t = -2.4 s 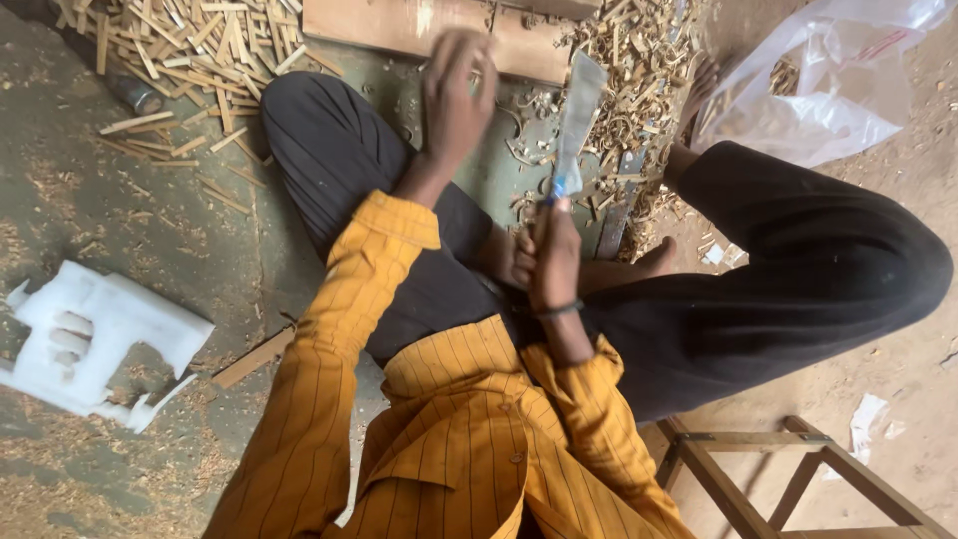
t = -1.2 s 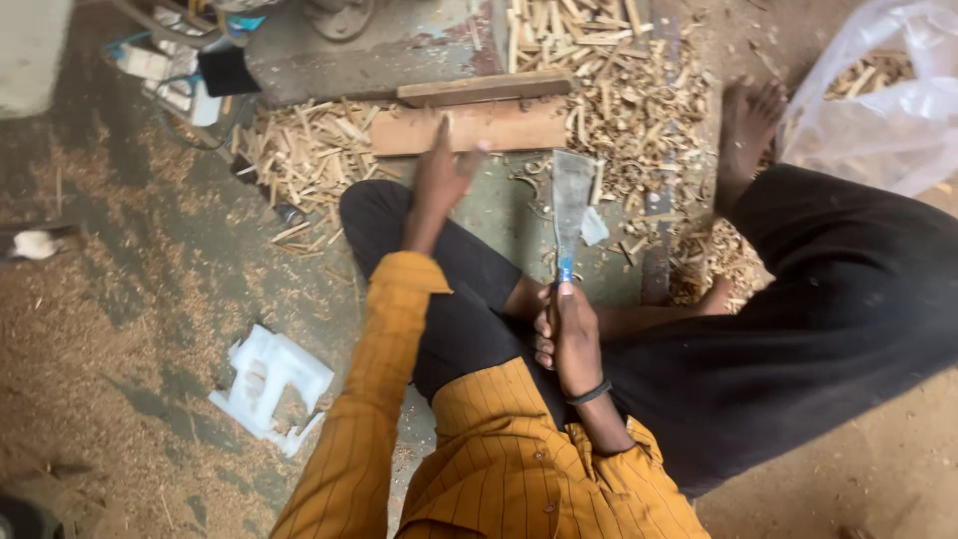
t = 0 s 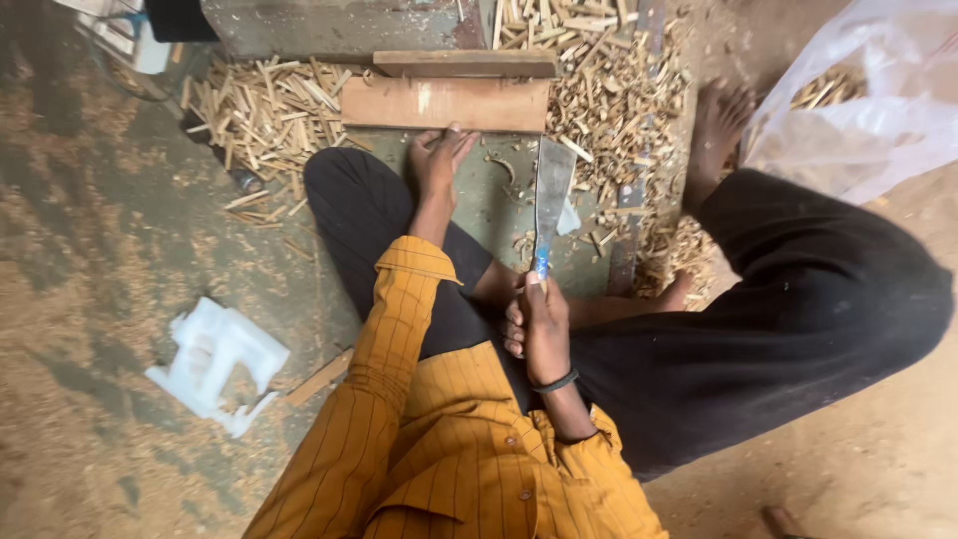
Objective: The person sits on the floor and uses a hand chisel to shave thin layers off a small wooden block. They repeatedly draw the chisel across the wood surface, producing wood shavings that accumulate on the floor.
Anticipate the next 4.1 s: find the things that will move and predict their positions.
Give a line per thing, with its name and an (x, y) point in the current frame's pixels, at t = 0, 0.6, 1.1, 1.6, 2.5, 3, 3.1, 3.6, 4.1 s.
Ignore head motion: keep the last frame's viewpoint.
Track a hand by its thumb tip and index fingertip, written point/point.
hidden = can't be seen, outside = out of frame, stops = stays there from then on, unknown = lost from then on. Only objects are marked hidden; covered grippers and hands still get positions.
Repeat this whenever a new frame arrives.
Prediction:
wide metal chisel with blue collar: (543, 240) (547, 242) (551, 248) (554, 246) (547, 241) (542, 244) (541, 245) (514, 224) (497, 212)
left hand: (455, 125)/(444, 126) (472, 126)/(466, 135) unknown
right hand: (534, 276)/(518, 289) (533, 273)/(520, 286) (537, 278)/(521, 287) (541, 279)/(525, 289) (542, 274)/(529, 286) (535, 276)/(523, 287) (532, 278)/(523, 286) (509, 256)/(520, 252) (493, 251)/(505, 259)

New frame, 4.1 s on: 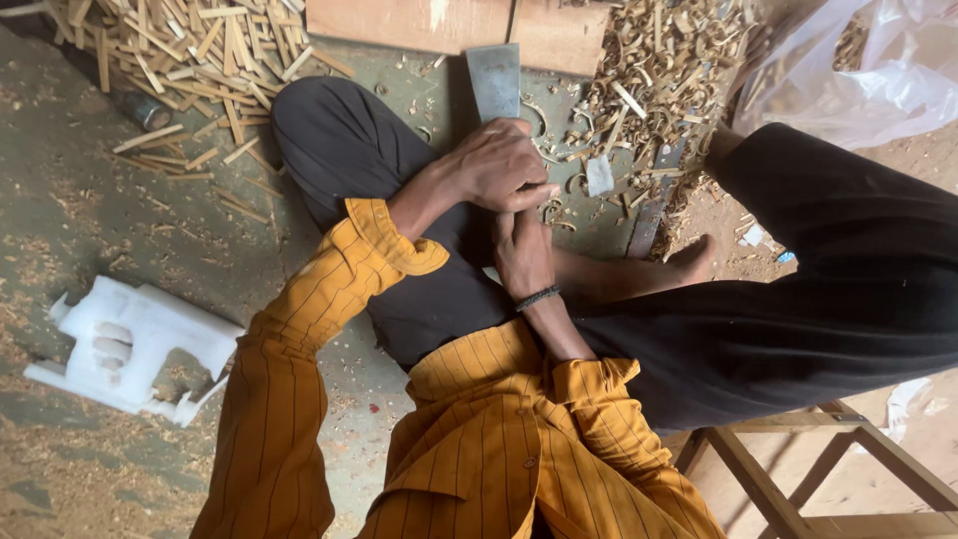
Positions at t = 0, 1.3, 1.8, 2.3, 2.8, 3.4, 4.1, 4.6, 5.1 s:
wide metal chisel with blue collar: (507, 157) (562, 186) (540, 174) (501, 148) (500, 145) (552, 179) (567, 204) (579, 209) (554, 203)
small thin wooden strip: (510, 19) outside (511, 6) (508, 13) (508, 13) (508, 13) hidden hidden hidden
left hand: (548, 186)/(506, 189) (512, 13)/(506, 7) (504, 10)/(491, 4) (563, 151)/(512, 167) (559, 160)/(516, 170) (515, 51)/(515, 58) outside unknown
right hand: (504, 205)/(510, 210) (556, 223)/(538, 223) (533, 211)/(531, 207) (502, 198)/(511, 179) (498, 193)/(509, 184) (549, 229)/(523, 231) (561, 243)/(537, 246) (566, 249)/(542, 249) (545, 247)/(522, 249)

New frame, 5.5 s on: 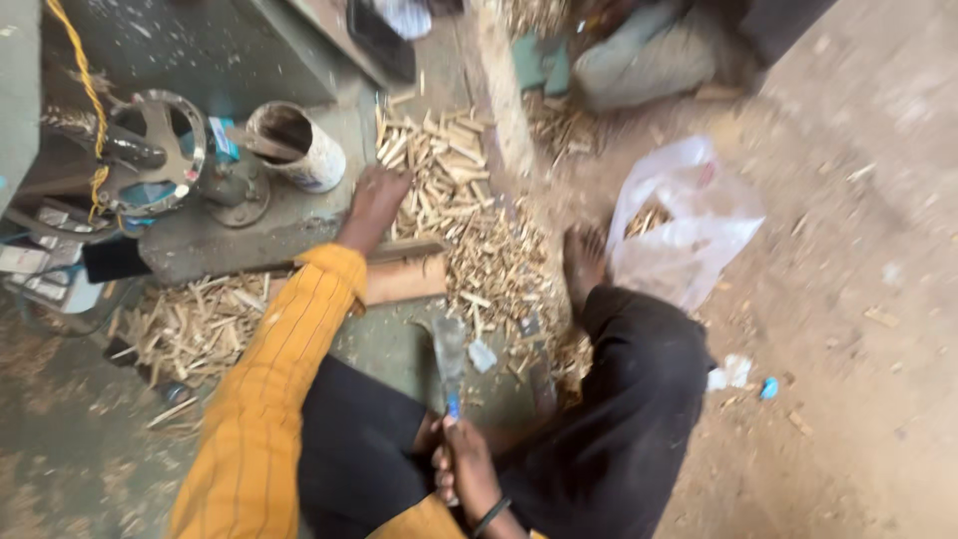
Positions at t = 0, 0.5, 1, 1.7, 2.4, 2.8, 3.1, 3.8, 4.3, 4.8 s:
wide metal chisel with blue collar: (451, 386) (463, 383) (476, 383) (426, 376) (429, 371) (426, 365) (425, 333) (462, 371) (430, 375) (424, 366)
small thin wooden strip: hidden (363, 257) (395, 268) (388, 286) (388, 286) (388, 286) (391, 286) (397, 286) (389, 294) (389, 294)
left hand: (392, 189)/(406, 180) (366, 269)/(356, 252) (403, 279)/(397, 274) (459, 381)/(433, 396) (465, 387)/(438, 400) (458, 381)/(432, 387) (458, 341)/(433, 353) (406, 284)/(400, 284) (425, 334)/(422, 346) (461, 381)/(433, 391)
right hand: (451, 419)/(437, 434) (467, 412)/(454, 423) (482, 413)/(469, 424) (433, 408)/(445, 403) (433, 412)/(447, 417) (426, 405)/(440, 407) (426, 365)/(440, 373) (465, 403)/(456, 419) (432, 403)/(444, 399) (424, 407)/(441, 417)

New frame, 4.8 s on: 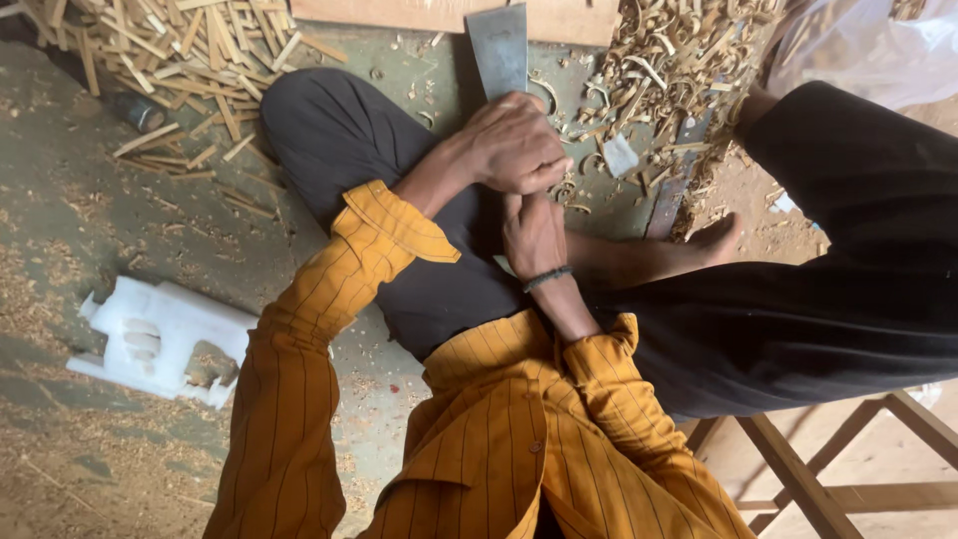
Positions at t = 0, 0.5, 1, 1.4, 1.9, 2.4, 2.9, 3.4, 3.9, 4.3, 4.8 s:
wide metal chisel with blue collar: (513, 127) (559, 102) (512, 123) (519, 72) (515, 97) (516, 71) (591, 200) (580, 203) (633, 185) (614, 186) (618, 186)
small thin wooden strip: outside outside outside hidden hidden hidden hidden (524, 109) hidden hidden hidden
left hand: (562, 161)/(521, 165) (580, 98)/(571, 95) (559, 145)/(523, 155) (570, 96)/(529, 107) (562, 123)/(521, 126) (562, 82)/(524, 93) outside (534, 121)/(517, 116) (489, 126)/(470, 121) outside unknown
right hand: (511, 186)/(519, 195) (556, 151)/(535, 170) (511, 167)/(519, 158) (515, 120)/(522, 131) (511, 145)/(520, 145) (512, 117)/(520, 120) (590, 237)/(570, 248) (586, 245)/(567, 246) (615, 235)/(590, 240) (606, 232)/(578, 239) (609, 233)/(578, 239)

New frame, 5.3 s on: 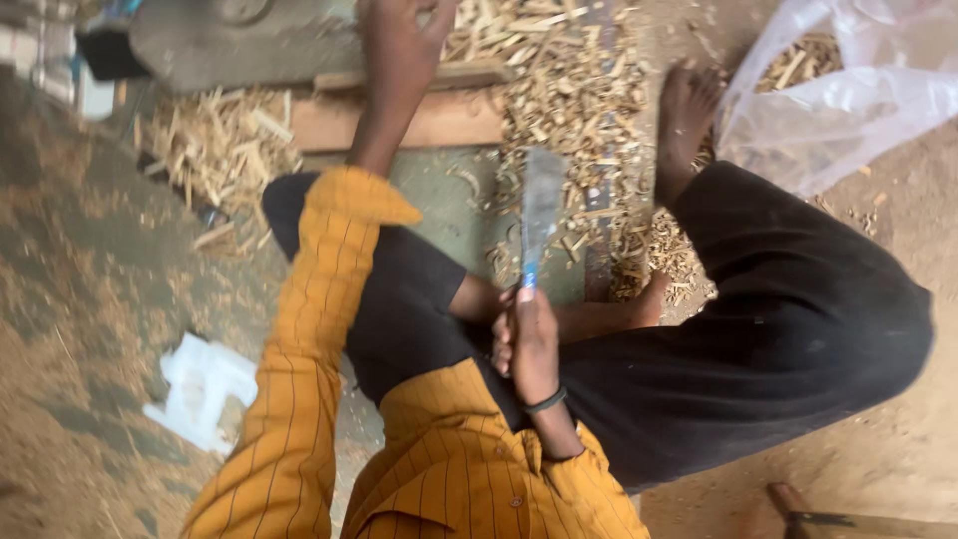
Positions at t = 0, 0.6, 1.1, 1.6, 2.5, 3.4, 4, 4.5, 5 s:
wide metal chisel with blue collar: (531, 256) (527, 244) (530, 245) (525, 246) (468, 223) (494, 233) (464, 227) (472, 197) (505, 210)
small thin wooden strip: hidden (419, 112) (430, 104) (441, 95) (446, 118) (446, 118) (446, 118) (446, 118) (437, 111)
right hand: (527, 291)/(505, 302) (526, 279)/(510, 290) (530, 281)/(513, 292) (523, 280)/(510, 289) (466, 266)/(486, 266) (488, 270)/(488, 274) (464, 268)/(482, 275) (467, 240)/(484, 247) (498, 244)/(483, 258)

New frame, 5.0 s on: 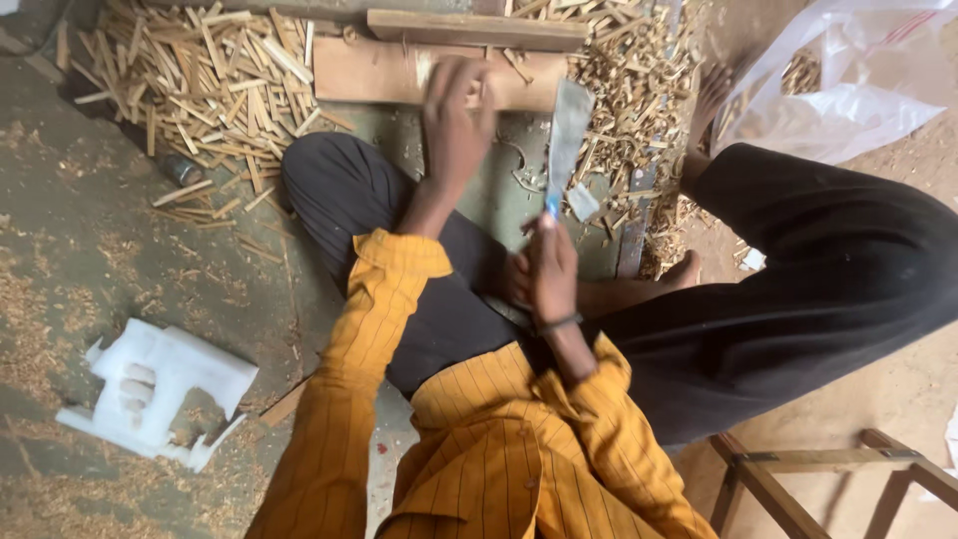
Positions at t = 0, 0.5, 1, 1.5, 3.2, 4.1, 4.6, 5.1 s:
wide metal chisel with blue collar: (557, 184) (548, 211) (495, 193) (496, 177) (574, 228) (536, 207) (492, 181) (490, 149)
small thin wooden strip: (486, 72) (475, 54) (485, 69) (485, 69) hidden hidden hidden hidden
left hand: (498, 92)/(496, 85) (480, 59)/(469, 67) (546, 213)/(507, 219) (543, 191)/(507, 195) unknown
right hand: (549, 219)/(526, 233) (544, 242)/(531, 246) (499, 232)/(506, 233) (496, 215)/(502, 222) (562, 262)/(546, 266) (529, 247)/(529, 232) (495, 219)/(493, 221) (493, 184)/(499, 186)

